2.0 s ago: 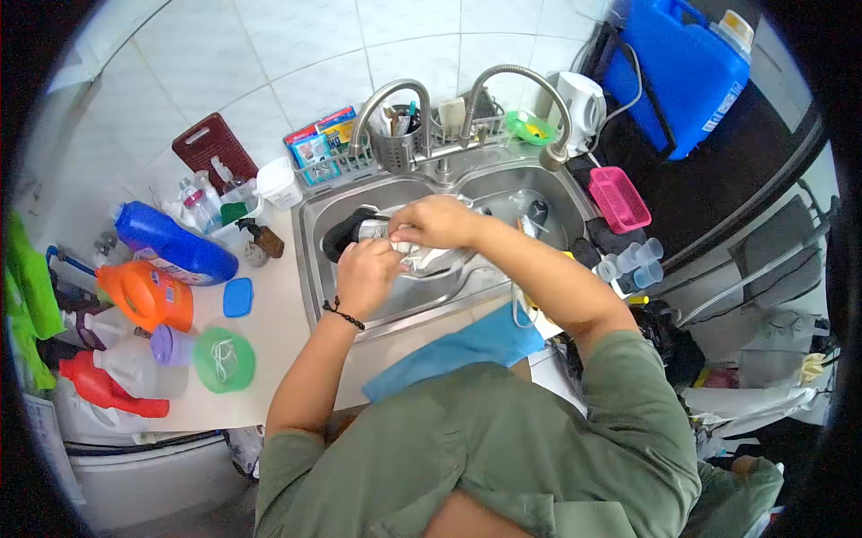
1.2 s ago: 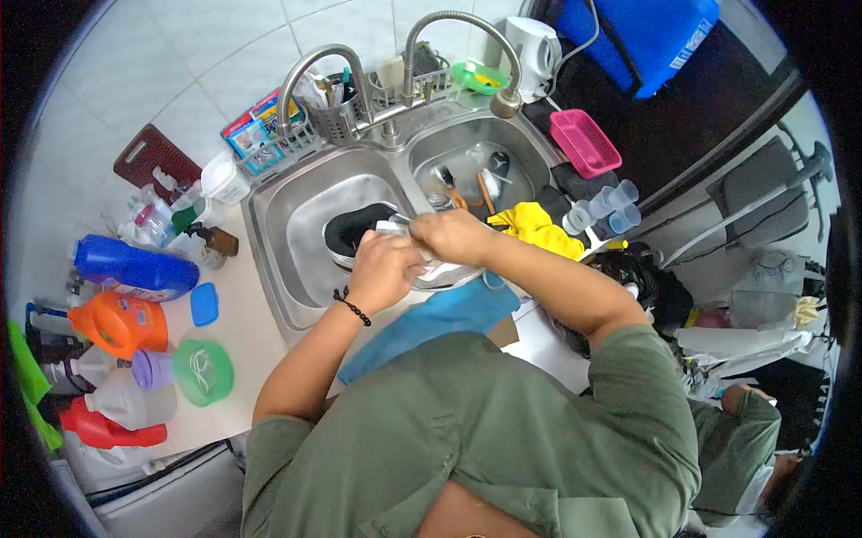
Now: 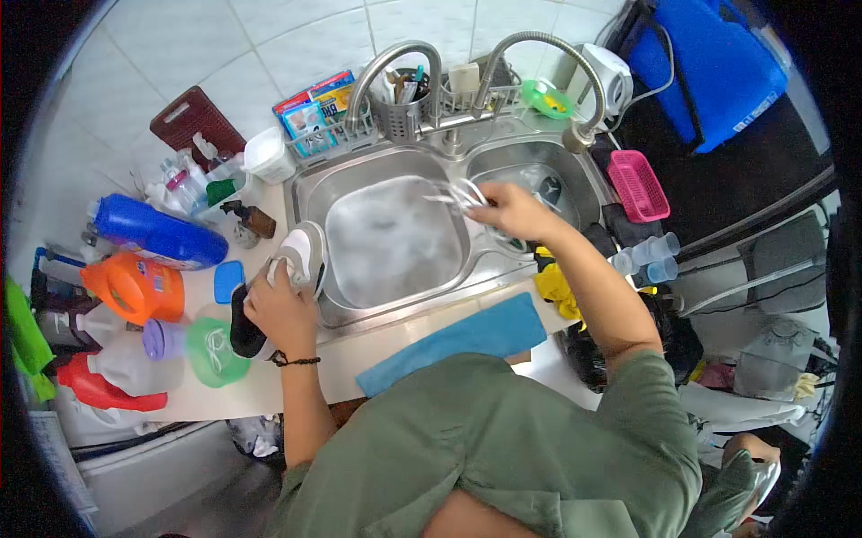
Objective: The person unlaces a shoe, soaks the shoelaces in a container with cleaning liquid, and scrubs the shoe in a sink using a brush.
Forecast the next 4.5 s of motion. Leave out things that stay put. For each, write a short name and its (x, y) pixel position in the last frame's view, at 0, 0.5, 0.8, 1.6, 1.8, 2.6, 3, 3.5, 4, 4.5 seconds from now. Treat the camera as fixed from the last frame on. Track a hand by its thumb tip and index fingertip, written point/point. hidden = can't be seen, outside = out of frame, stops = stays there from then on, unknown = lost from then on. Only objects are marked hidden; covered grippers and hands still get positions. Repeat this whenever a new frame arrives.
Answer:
white shoelace: (466, 198) (406, 217) (399, 218) (374, 220) (363, 203) (388, 205) (362, 217) (194, 345) (224, 342) (218, 347)
left hand: (301, 284)/(283, 259) (393, 240)/(380, 215) (391, 229)/(388, 232) (370, 216)/(385, 221) (358, 207)/(370, 210) (372, 177)/(388, 183) (331, 184)/(347, 193) (190, 316)/(191, 314) (217, 333)/(210, 324) (206, 343)/(202, 342)
right hand: (473, 222)/(471, 213) (404, 225)/(412, 211) (398, 216)/(407, 217) (368, 228)/(376, 224) (369, 210)/(377, 208) (395, 187)/(380, 193) (401, 196)/(376, 203) (432, 271)/(428, 267) (425, 280)/(424, 278) (427, 282)/(425, 278)

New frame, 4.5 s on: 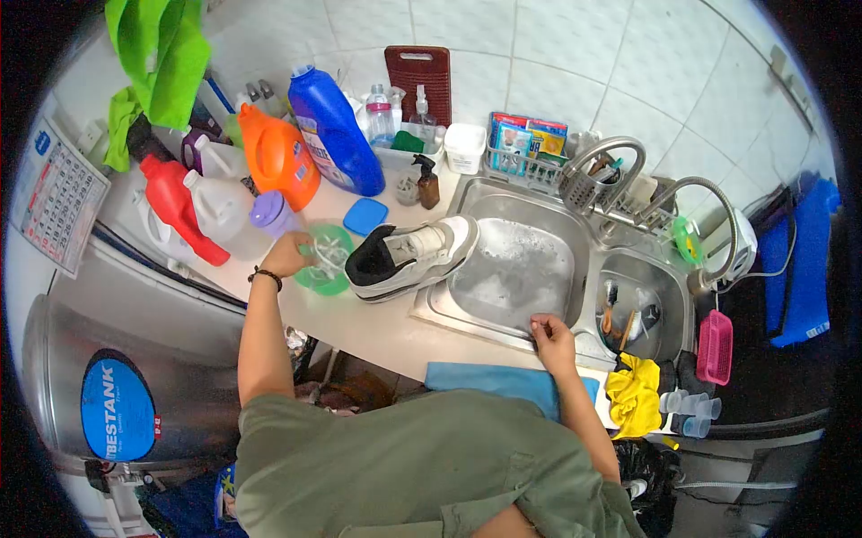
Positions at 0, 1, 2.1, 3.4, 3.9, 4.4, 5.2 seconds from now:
small clear plastic cup: (407, 190) (407, 190) (407, 190) (404, 193) (398, 173) (625, 261) (636, 346)
left hand: (317, 246)/(311, 243) (326, 243)/(323, 229) (308, 227)/(308, 225) (392, 195)/(393, 192) (383, 196)/(387, 192) (599, 277)/(608, 278) (625, 343)/(628, 345)

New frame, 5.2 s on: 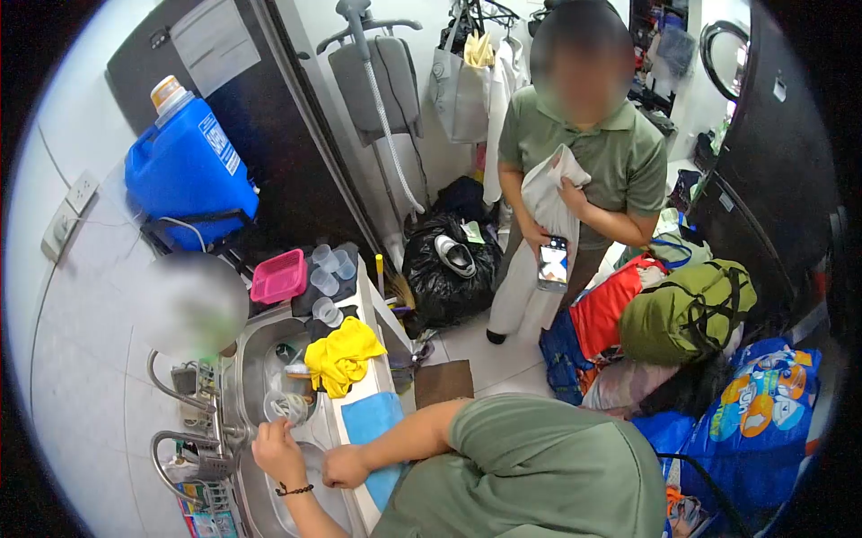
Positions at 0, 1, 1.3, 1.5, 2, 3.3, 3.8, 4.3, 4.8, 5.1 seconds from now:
white and black sneaker: outside outside outside outside outside outside outside (278, 490) (286, 510) (284, 509)
small clear plastic cup: (287, 405) outside outside outside outside stops
left hand: (285, 426)/(284, 424) outside outside outside unknown
right hand: (338, 484)/(340, 481) (337, 489)/(335, 488) (336, 490)/(335, 489) (336, 489)/(335, 488) (337, 490)/(336, 490) (294, 486)/(294, 478) (228, 515)/(235, 521) (235, 462)/(240, 457) (253, 498)/(258, 491) (288, 499)/(284, 499)

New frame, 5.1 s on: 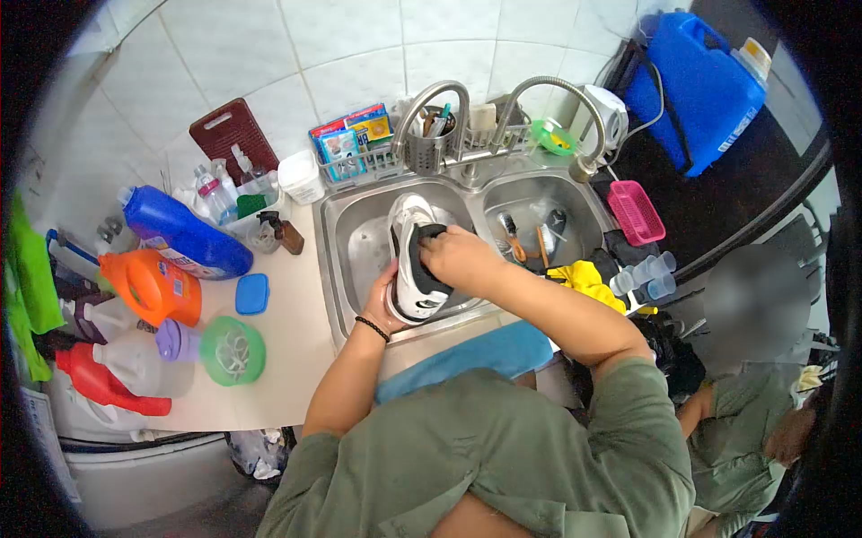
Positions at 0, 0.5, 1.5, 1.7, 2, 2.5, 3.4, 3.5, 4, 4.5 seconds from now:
white and black sneaker: (416, 258) (417, 272) (423, 279) (422, 277) (420, 277) (421, 281) (440, 282) (443, 283) (435, 279) (435, 280)
left hand: (396, 257)/(425, 255) (398, 265)/(427, 269) (401, 274)/(425, 276) (398, 274)/(422, 275) (400, 274)/(426, 277) (400, 277)/(426, 276) (415, 279)/(441, 285) stops
right hand: (436, 266)/(432, 260) (442, 281)/(435, 267) (433, 299)/(423, 290) (431, 301)/(421, 290) (431, 301)/(424, 291) (429, 297)/(426, 284) (423, 322)/(415, 303) (422, 323)/(409, 302) (418, 310)/(408, 291) (415, 311)/(405, 297)

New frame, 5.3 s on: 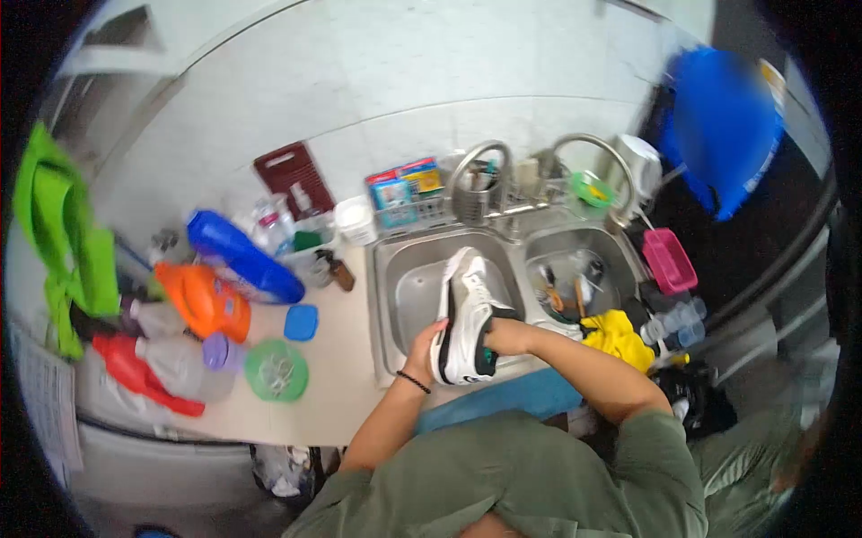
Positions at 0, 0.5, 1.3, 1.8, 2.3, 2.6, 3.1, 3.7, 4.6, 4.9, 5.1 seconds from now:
white and black sneaker: (465, 317) (463, 324) (452, 300) (449, 303) (438, 307) stops
black and teal insole: (488, 356) (511, 341) (595, 277) (587, 278) stops
left hand: (445, 320)/(468, 321) (446, 318)/(468, 317) (424, 305)/(445, 295) (423, 283)/(441, 289) (418, 317)/(412, 303) (434, 296)/(429, 289) (385, 336)/(387, 293) (123, 259)/(121, 244) (161, 291)/(174, 263) (159, 273)/(166, 249) (133, 260)/(140, 241)
right hand: (475, 343)/(467, 333) (484, 344)/(484, 348) (590, 279)/(612, 276) (463, 298)/(463, 278) (488, 268)/(476, 271) (433, 276)/(427, 275) (458, 358)/(466, 357) (459, 354)/(473, 356) (492, 351)/(506, 352) (488, 350)/(501, 345) (488, 350)/(501, 341)

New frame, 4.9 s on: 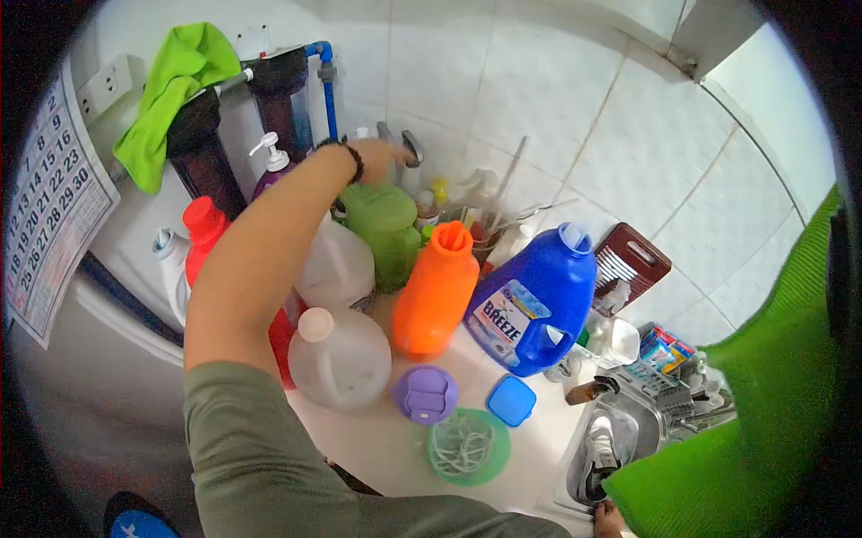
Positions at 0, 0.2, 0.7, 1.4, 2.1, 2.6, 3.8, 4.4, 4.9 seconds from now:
small bottle with blue-green label: hidden hidden hidden hidden (337, 146) hidden (526, 514) (506, 506) (461, 510)
dark green bottle cap: hidden hidden hidden hidden hidden hidden (569, 513) (551, 502) (573, 496)
left hand: (373, 186)/(406, 166) (356, 135)/(386, 123) (319, 184)/(327, 174) (325, 210)/(325, 201) (333, 135)/(335, 114) (410, 123)/(422, 83) (534, 528)/(529, 503) (503, 527)/(496, 501) (466, 530)/(459, 502)
right hand: (598, 504)/(603, 503) (598, 503)/(604, 499) (594, 508)/(603, 500) (590, 504)/(598, 501) (591, 507)/(594, 507) (614, 478)/(616, 475) (556, 524)/(575, 505) (541, 521)/(554, 494) (569, 511)/(569, 486)

